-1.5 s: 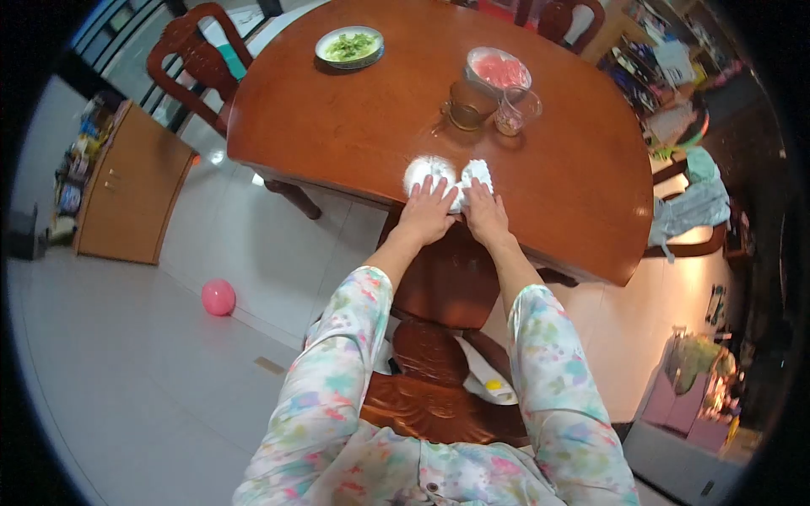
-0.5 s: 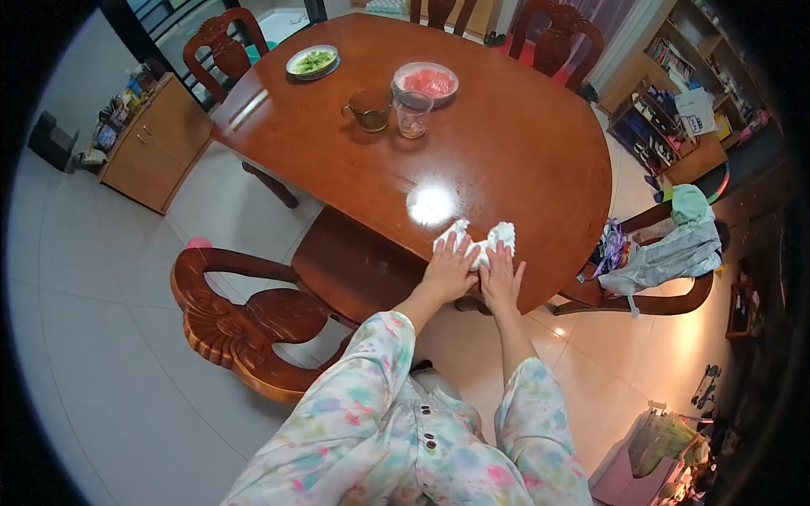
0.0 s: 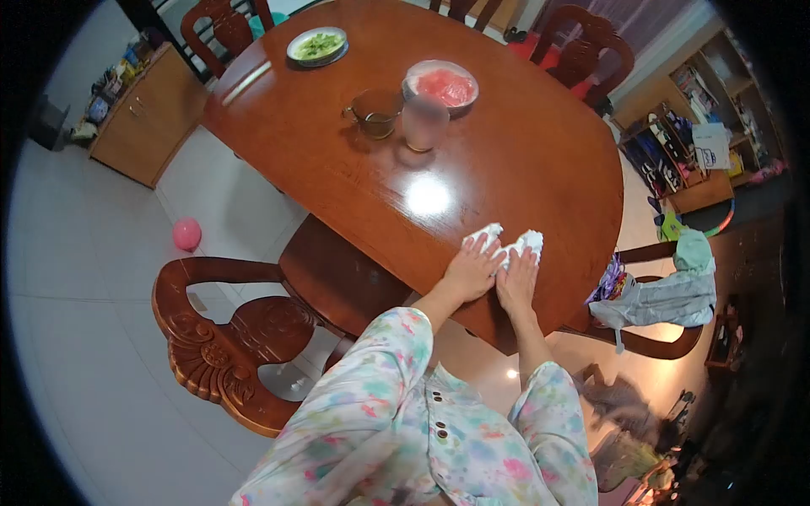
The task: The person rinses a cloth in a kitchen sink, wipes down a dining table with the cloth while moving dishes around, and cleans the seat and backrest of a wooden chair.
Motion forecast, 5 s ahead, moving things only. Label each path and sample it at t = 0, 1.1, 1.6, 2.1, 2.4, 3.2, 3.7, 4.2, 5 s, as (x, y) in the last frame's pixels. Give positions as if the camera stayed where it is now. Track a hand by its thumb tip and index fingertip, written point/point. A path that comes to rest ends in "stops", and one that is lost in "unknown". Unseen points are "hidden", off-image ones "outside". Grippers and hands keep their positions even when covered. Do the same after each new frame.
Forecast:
white cloth: (506, 248) (424, 233) (548, 240) (451, 191) (443, 185) (424, 170) (435, 166) (398, 142) (390, 127)
brown glass mug: (376, 114) (376, 114) (376, 114) (376, 114) (377, 112) (347, 79) stops
clear printed cup: (423, 125) (423, 125) (423, 125) (423, 125) (423, 125) (423, 125) (425, 118) (315, 103) (311, 108)
left hand: (494, 275)/(503, 251) (430, 263)/(423, 239) (550, 276)/(547, 246) (441, 216)/(434, 190) (355, 118)/(349, 103) (336, 88)/(325, 90) (441, 125)/(405, 86) (328, 105)/(298, 80) (404, 146)/(391, 130)
right hand: (502, 269)/(515, 250) (433, 257)/(433, 230) (548, 266)/(553, 241) (448, 216)/(451, 189) unknown

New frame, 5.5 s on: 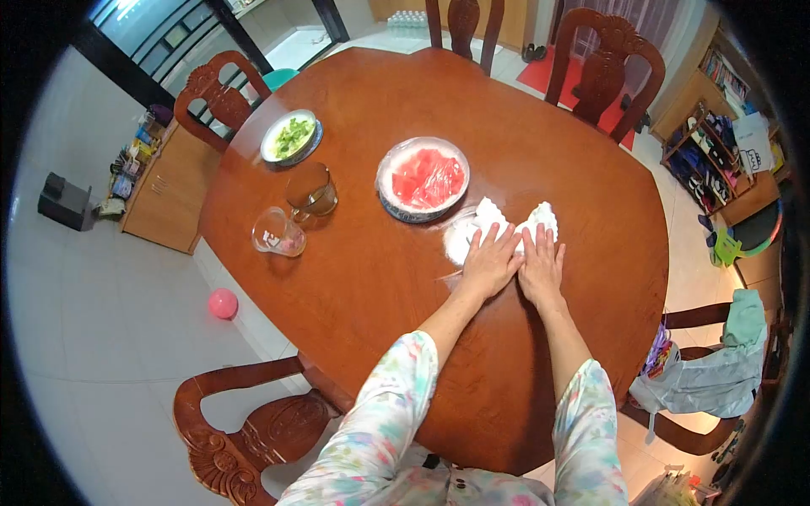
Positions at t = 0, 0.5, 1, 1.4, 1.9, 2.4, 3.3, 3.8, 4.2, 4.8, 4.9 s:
white cloth: (515, 229) (400, 275) (550, 281) (493, 185) (433, 215) (448, 294) (388, 160) (557, 171) (538, 290) (543, 188) (574, 207)
bowl of watermelon: (423, 178) (423, 178) (423, 178) (424, 179) (379, 227) (354, 280) stops
left hand: (521, 258)/(516, 232) (411, 313)/(402, 281) (470, 278)/(465, 261) (384, 171)/(378, 166) (333, 223)/(341, 217) (424, 313)/(409, 284) (370, 183)/(377, 164) (556, 194)/(556, 171) (528, 330)/(534, 298) (543, 210)/(537, 186) (572, 235)/(571, 209)
right hand: (518, 257)/(525, 233) (410, 303)/(413, 274) (554, 294)/(568, 269) (494, 190)/(501, 170) (430, 230)/(423, 205) (460, 302)/(455, 275) (392, 173)/(394, 153) (566, 185)/(572, 169) (538, 314)/(550, 285) (549, 198)/(556, 180) (579, 221)/(588, 204)

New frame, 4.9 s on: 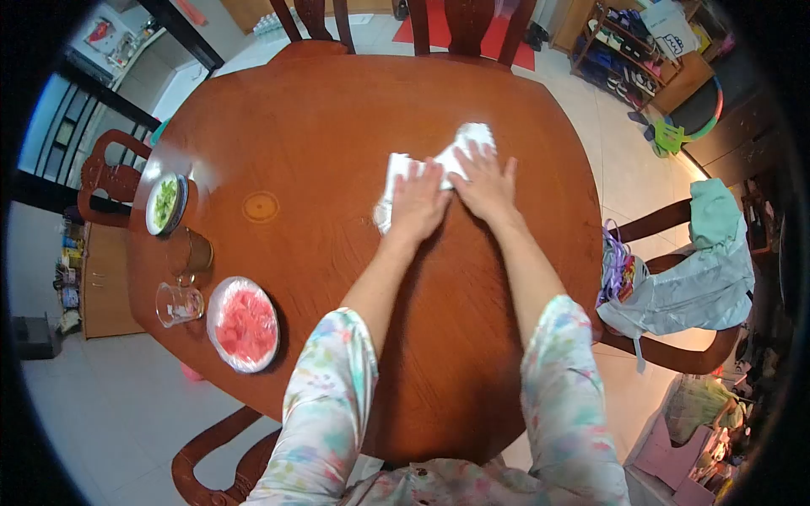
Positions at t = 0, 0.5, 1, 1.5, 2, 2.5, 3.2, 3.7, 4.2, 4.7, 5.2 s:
white cloth: (440, 162) (467, 367) (566, 242) (514, 291) (506, 432) (753, 356) (771, 205) (729, 115) (667, 82) (605, 92) (513, 104)
left hand: (447, 194)/(438, 166) (466, 418)/(465, 383) (575, 285)/(571, 249) (512, 328)/(506, 302) (500, 441)/(498, 429) (748, 370)/(749, 347) (773, 216)/(768, 193) (732, 124)/(722, 106) (676, 91)/(660, 79) (619, 114)/(607, 101) (535, 105)/(516, 112)
right hand: (452, 175)/(460, 150) (479, 397)/(481, 367) (578, 259)/(579, 229) (522, 309)/(521, 276) (517, 436)/(511, 423) (753, 367)/(757, 341) (774, 211)/(770, 194) (734, 127)/(725, 109) (671, 87)/(659, 74) (602, 83)/(595, 77) (519, 98)/(497, 94)

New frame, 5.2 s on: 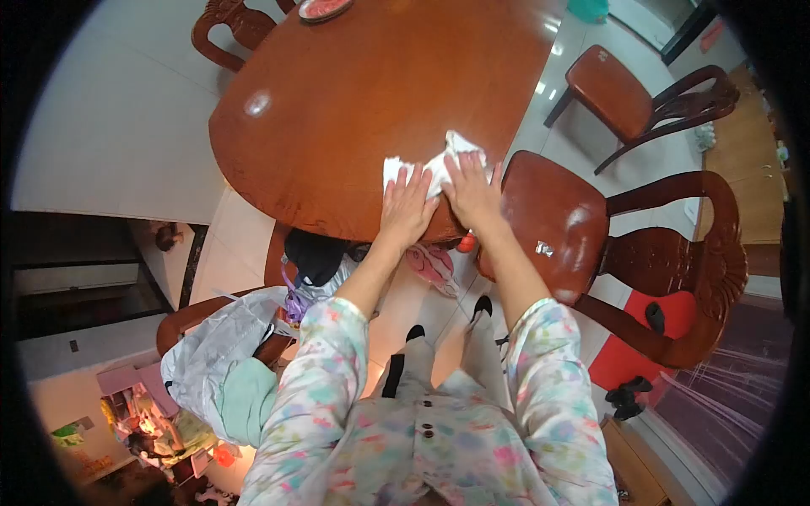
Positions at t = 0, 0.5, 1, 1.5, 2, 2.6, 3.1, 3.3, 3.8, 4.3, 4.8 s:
white cloth: (434, 167) (452, 140) (412, 184) (408, 164) (406, 161) (412, 161) stops
carved wooden chair: (599, 247) (599, 247) (599, 247) (599, 247) (599, 247) (599, 247) (617, 235) (620, 235) (631, 256) (624, 228) (624, 228)
left hand: (434, 199)/(427, 170) (448, 173)/(443, 143) (403, 217)/(397, 184) (412, 193)/(398, 163) unknown
right hand: (446, 183)/(452, 156) (462, 154)/(465, 130) (419, 201)/(422, 174) (425, 181)/(419, 160) (424, 174)/(415, 157) (492, 191)/(485, 170) (655, 235)/(659, 225) (661, 234)/(664, 234) (669, 279)/(676, 270) (568, 249)/(574, 240) (565, 210)/(569, 194)

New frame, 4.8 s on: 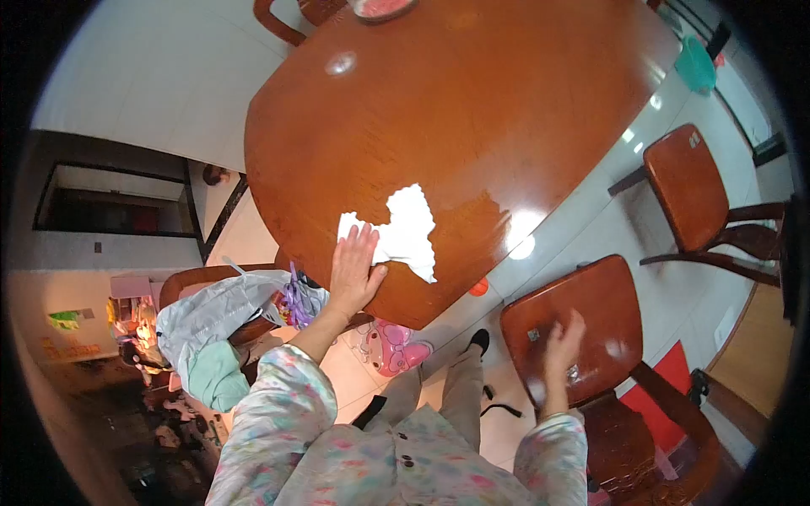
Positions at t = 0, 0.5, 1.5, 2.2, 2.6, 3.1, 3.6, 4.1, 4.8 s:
white cloth: (396, 235) (343, 239) (351, 83) (356, 226) (327, 91) (515, 70) (418, 229) (510, 145) (450, 263)
left hand: (385, 267)/(375, 232) (345, 283)/(342, 254) (349, 97)/(349, 80) (359, 283)/(351, 249) (323, 128)/(320, 108) (504, 92)/(513, 70) (389, 278)/(408, 243) (492, 174)/(503, 145) (422, 312)/(438, 276)
right hand: (559, 326)/(573, 310) (353, 276)/(343, 242) (347, 97)/(356, 80) (348, 261)/(347, 234) (317, 108)/(323, 92) (515, 82)/(527, 68) (407, 264)/(413, 234) (503, 167)/(516, 142) (444, 290)/(451, 262)

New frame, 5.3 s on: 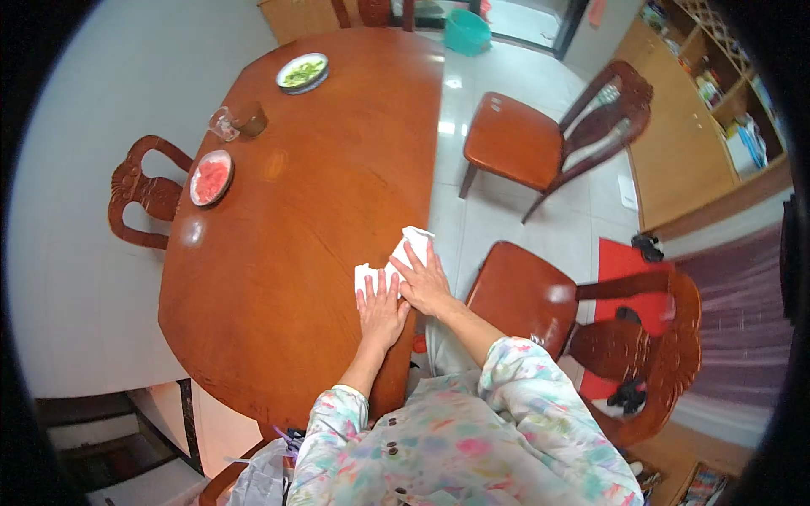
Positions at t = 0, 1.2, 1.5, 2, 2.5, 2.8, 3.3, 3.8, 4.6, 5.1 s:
white cloth: (395, 263) (334, 209) (352, 110) (263, 173) (344, 118) (353, 59) (396, 79) (338, 102) (288, 116) (285, 118)
brown glass mug: (249, 119) (249, 119) (249, 119) (249, 119) (249, 119) (249, 119) (249, 119) (247, 119) (238, 201) (231, 193)
left hand: (408, 304)/(395, 275) (376, 229)/(346, 227) (366, 127)/(351, 117) (280, 189)/(266, 183) (364, 136)/(345, 120) (366, 70)/(354, 63) (405, 93)/(397, 80) (268, 109)/(242, 119) (256, 195)/(234, 203) (233, 104)/(205, 108)
right hand: (404, 284)/(394, 258) (356, 213)/(336, 208) (363, 120)/(352, 107) (275, 180)/(262, 172) (360, 124)/(345, 115) (362, 63)/(354, 56) (409, 90)/(397, 75) (348, 111)/(334, 97) (293, 129)/(279, 117) (294, 128)/(282, 119)

